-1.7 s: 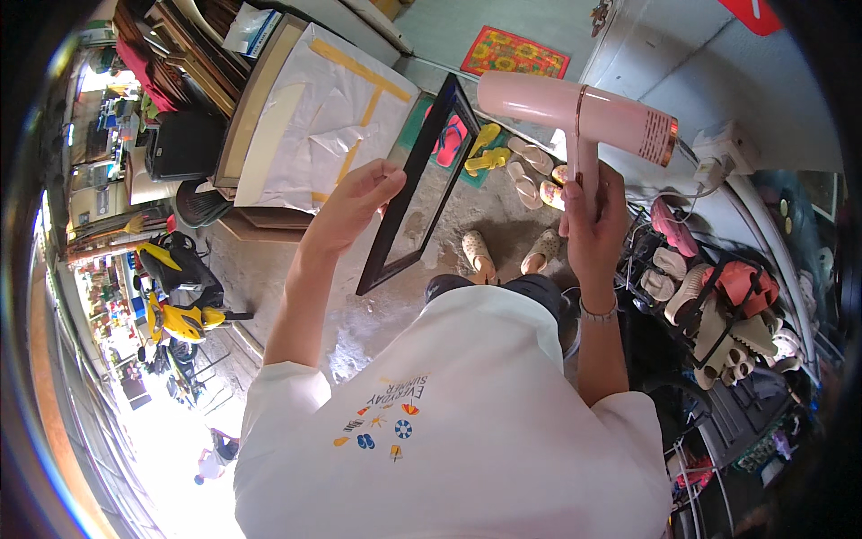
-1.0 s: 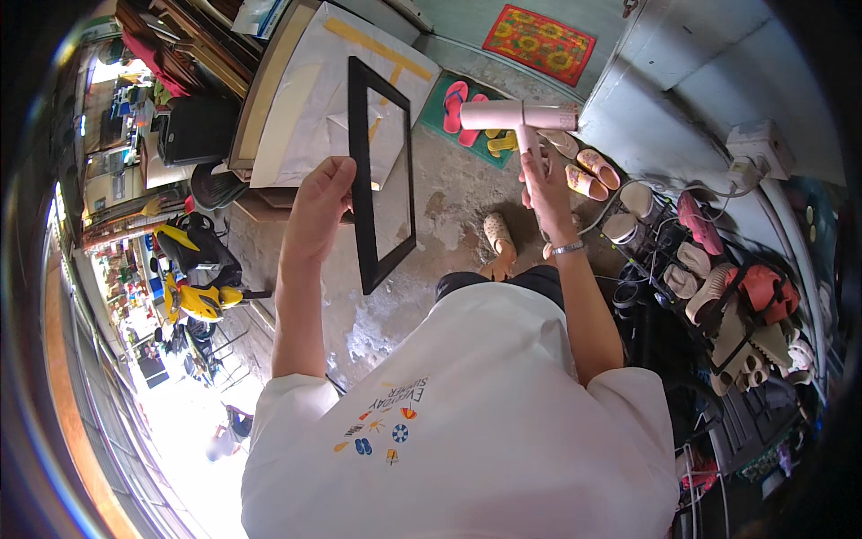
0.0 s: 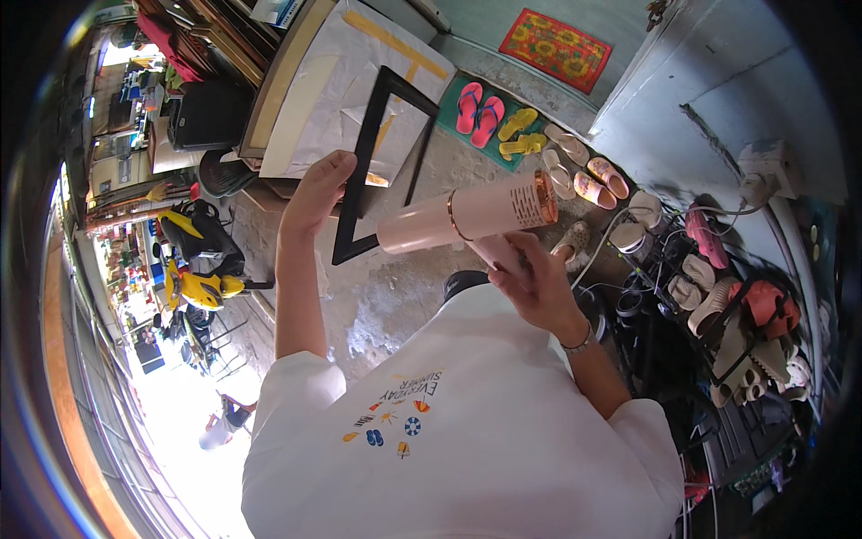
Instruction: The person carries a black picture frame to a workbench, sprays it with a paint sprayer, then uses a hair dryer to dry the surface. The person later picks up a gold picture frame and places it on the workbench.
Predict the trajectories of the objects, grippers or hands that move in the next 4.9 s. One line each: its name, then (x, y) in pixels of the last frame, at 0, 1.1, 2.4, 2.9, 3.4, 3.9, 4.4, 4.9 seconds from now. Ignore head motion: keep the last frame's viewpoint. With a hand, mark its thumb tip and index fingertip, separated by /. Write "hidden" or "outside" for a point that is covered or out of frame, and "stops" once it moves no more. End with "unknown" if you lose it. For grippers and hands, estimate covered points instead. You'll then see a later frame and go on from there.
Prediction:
black picture frame: (385, 164) (431, 162) (434, 180) (410, 178) (385, 156) (394, 135) (372, 118) (389, 123)
pink hair dryer: (469, 217) (591, 142) (609, 83) (560, 77) (502, 135) (494, 187) (505, 195) (448, 202)
left hand: (353, 153)/(362, 164) (404, 147)/(413, 161) (402, 181)/(408, 179) (380, 173)/(388, 171) (348, 151)/(361, 151) (342, 117)/(360, 124) (341, 98)/(353, 111) (344, 108)/(362, 111)
right hand: (495, 274)/(502, 239) (576, 214)/(603, 190) (625, 159)/(630, 136) (579, 118)/(577, 121) (522, 154)/(514, 168) (508, 209)/(505, 221) (511, 236)/(514, 228) (467, 263)/(485, 225)

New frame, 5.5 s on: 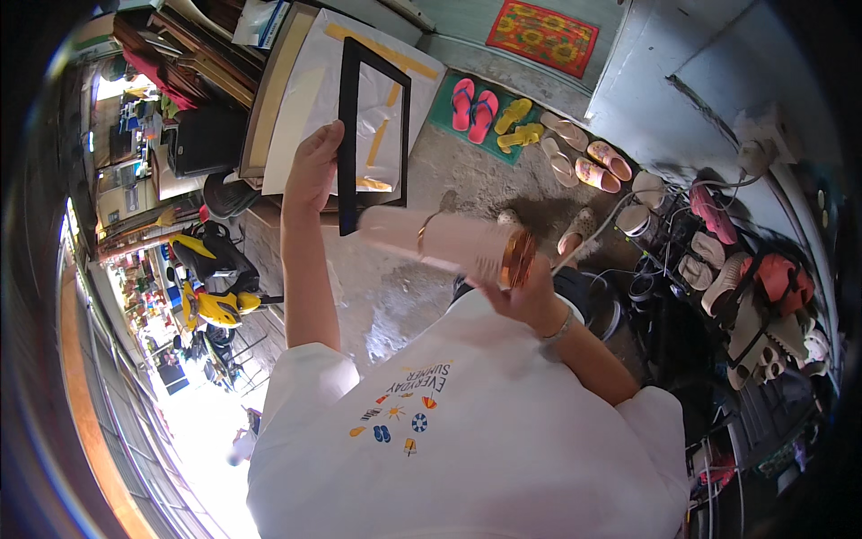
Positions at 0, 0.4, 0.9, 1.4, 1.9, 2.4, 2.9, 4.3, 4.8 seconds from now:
black picture frame: (373, 132) (370, 131) (363, 139) (377, 163) (405, 176) (390, 177) (381, 180) (392, 194) (381, 184)
pink hair dryer: (447, 244) (452, 279) (483, 186) (507, 137) (530, 59) (466, 249) (497, 172) (528, 58) (511, 70)
left hand: (336, 122)/(351, 130) (312, 117)/(333, 115) (313, 130)/(329, 137) (343, 167)/(348, 162) (363, 175)/(373, 179) (333, 158)/(376, 176) (365, 176)/(375, 182) (370, 203)/(374, 197) (356, 196)/(359, 189)
right hand: (475, 275)/(479, 255) (495, 288)/(489, 258) (501, 204)/(498, 216) (524, 152)/(515, 168) (542, 106)/(541, 110) (502, 279)/(507, 256) (516, 239)/(534, 192) (570, 107)/(567, 96) (538, 103)/(540, 103)

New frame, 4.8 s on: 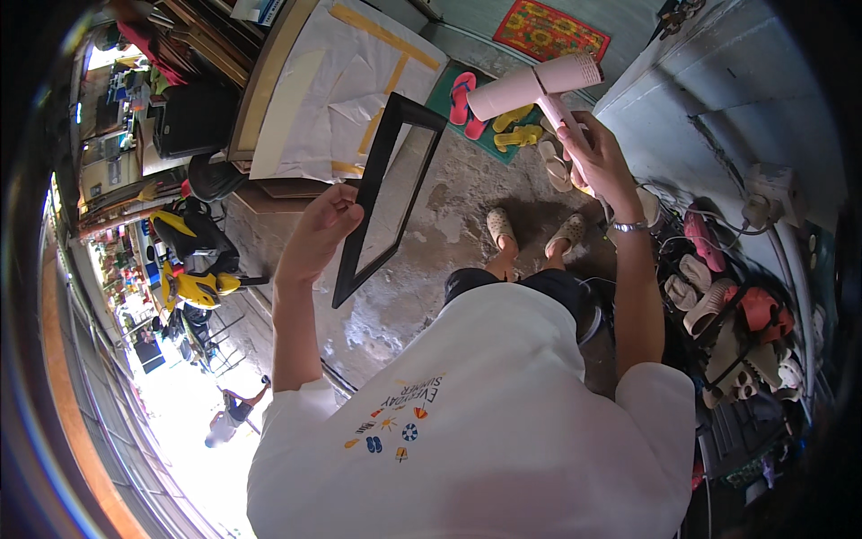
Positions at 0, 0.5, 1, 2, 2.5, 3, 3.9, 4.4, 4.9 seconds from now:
black picture frame: (389, 197) (386, 200) (394, 204) (350, 129) (358, 130) (353, 141) (377, 179) (399, 192) (405, 185)
pink hair dryer: (536, 86) (519, 77) (533, 65) (496, 179) (458, 235) (488, 225) (444, 268) (454, 288) (473, 265)
left hand: (363, 209)/(364, 200) (353, 219)/(352, 208) (357, 224)/(358, 210) (302, 107)/(326, 104) (303, 104)/(323, 103) (302, 119)/(321, 116) (339, 166)/(359, 174) (367, 177)/(386, 190) (385, 184)/(390, 191)
right hand: (561, 127)/(559, 124) (548, 115)/(547, 113) (568, 121)/(563, 107) (508, 204)/(505, 213) (470, 274)/(489, 241) (504, 258)/(516, 243) (477, 290)/(485, 256) (492, 315)/(494, 279) (499, 302)/(512, 274)

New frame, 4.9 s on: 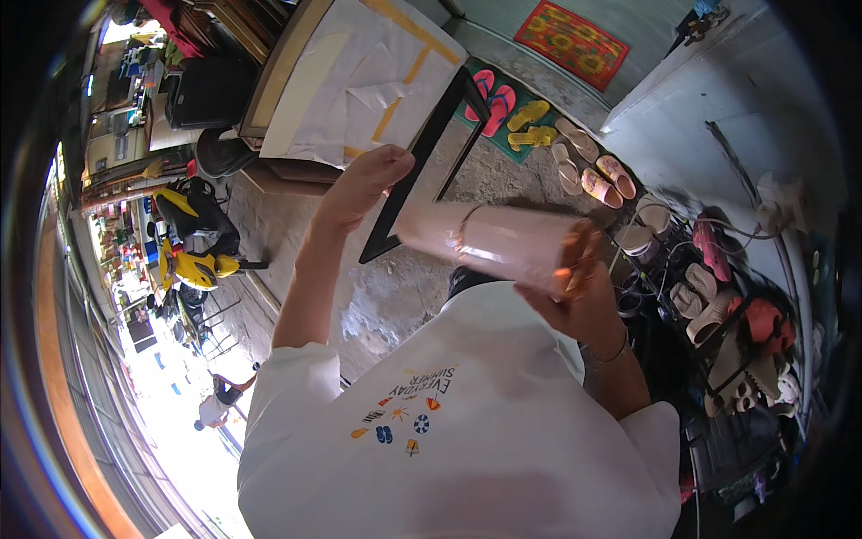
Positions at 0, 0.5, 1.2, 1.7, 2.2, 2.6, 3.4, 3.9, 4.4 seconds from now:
black picture frame: (431, 162) (440, 175) (426, 169) (442, 185) (458, 127) (438, 84) (472, 148) (501, 155) (565, 181)
pink hair dryer: (501, 244) (606, 120) (600, 124) (635, 118) (571, 167) (555, 199) (592, 152) (772, 329) (748, 353)
left hand: (413, 158)/(414, 168) (419, 166)/(423, 172) (396, 170)/(398, 167) (390, 191)/(389, 181) (395, 98)/(414, 108) (409, 45)/(426, 55) (451, 113)/(460, 121) (472, 129)/(468, 134) (547, 156)/(543, 156)
right hand: (525, 284)/(541, 255) (592, 188)/(612, 167) (608, 175)/(607, 166) (654, 171)/(642, 163) (576, 198)/(566, 199) (550, 244)/(566, 230) (572, 221)/(605, 198) (736, 356)/(745, 350) (740, 367)/(737, 375)

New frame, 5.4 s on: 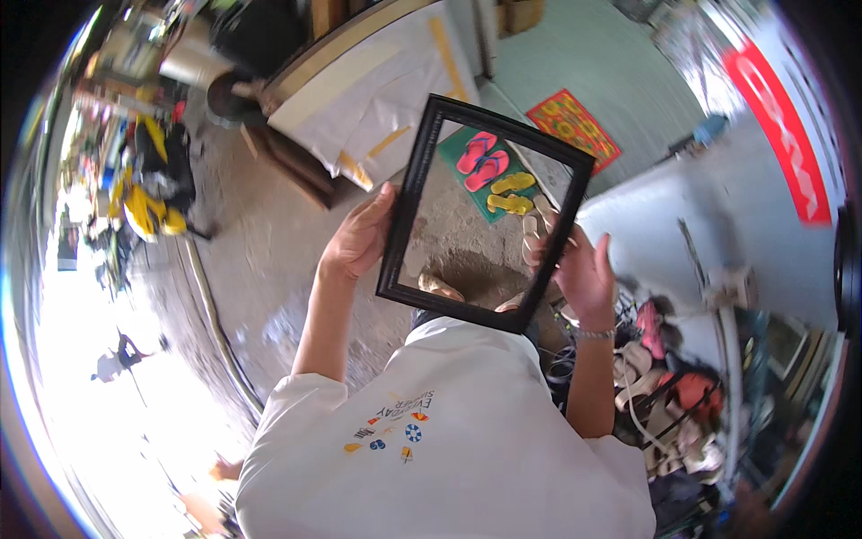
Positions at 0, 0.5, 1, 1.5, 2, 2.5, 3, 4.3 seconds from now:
black picture frame: (485, 213) (312, 205) (223, 204) (175, 256) (160, 314) (159, 365) (171, 410) (215, 497)
left hand: (383, 182)/(414, 193) (274, 243)/(300, 231) (222, 255)/(237, 241) (182, 293)/(189, 279) (162, 344)/(165, 332) (165, 391)/(168, 382) (178, 428)/(182, 421) (215, 503)/(223, 502)
right hand: (612, 234)/(554, 217) (369, 131)/(376, 156) (215, 133)/(240, 159) (160, 194)/(177, 209) (150, 268)/(158, 281) (146, 340)/(153, 347) (154, 388)/(161, 393) (201, 497)/(208, 495)

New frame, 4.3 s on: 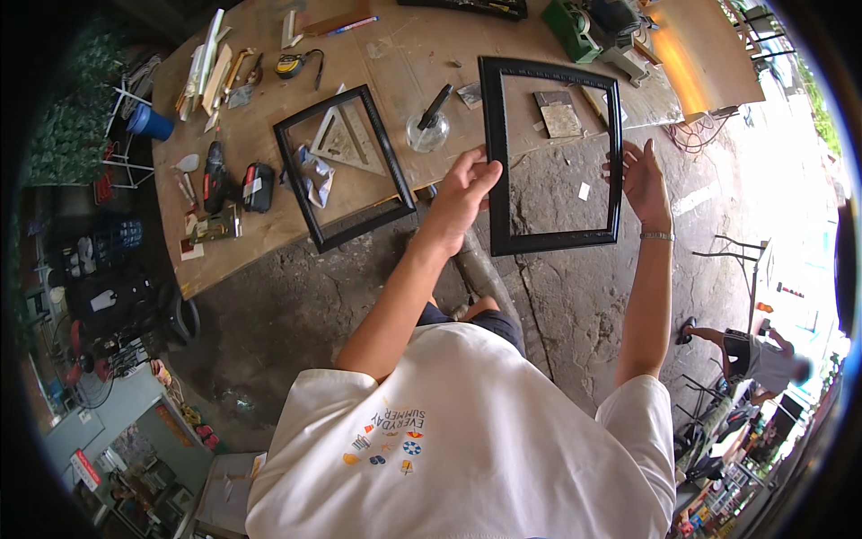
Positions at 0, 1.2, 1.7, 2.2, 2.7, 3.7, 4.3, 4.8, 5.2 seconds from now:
black picture frame: (552, 155) (544, 119) (544, 119) hidden hidden hidden hidden hidden hidden
gold picture frame: hidden hidden hidden (772, 270) (772, 270) (784, 254) (796, 226) stops
left hand: (499, 164)/(491, 151) (525, 187)/(523, 190) (639, 201)/(633, 204) (619, 191)/(608, 188) (746, 204)/(742, 206) (784, 238)/(780, 237) (803, 208)/(800, 208) (797, 196)/(795, 194) (786, 217)/(785, 215)
right hand: (646, 143)/(613, 145) (631, 206)/(629, 203) (678, 273)/(666, 278) (728, 280)/(720, 284) (769, 269)/(768, 272) (777, 255)/(779, 258) (794, 240)/(790, 240) (799, 233)/(795, 235) (803, 236)/(799, 238)

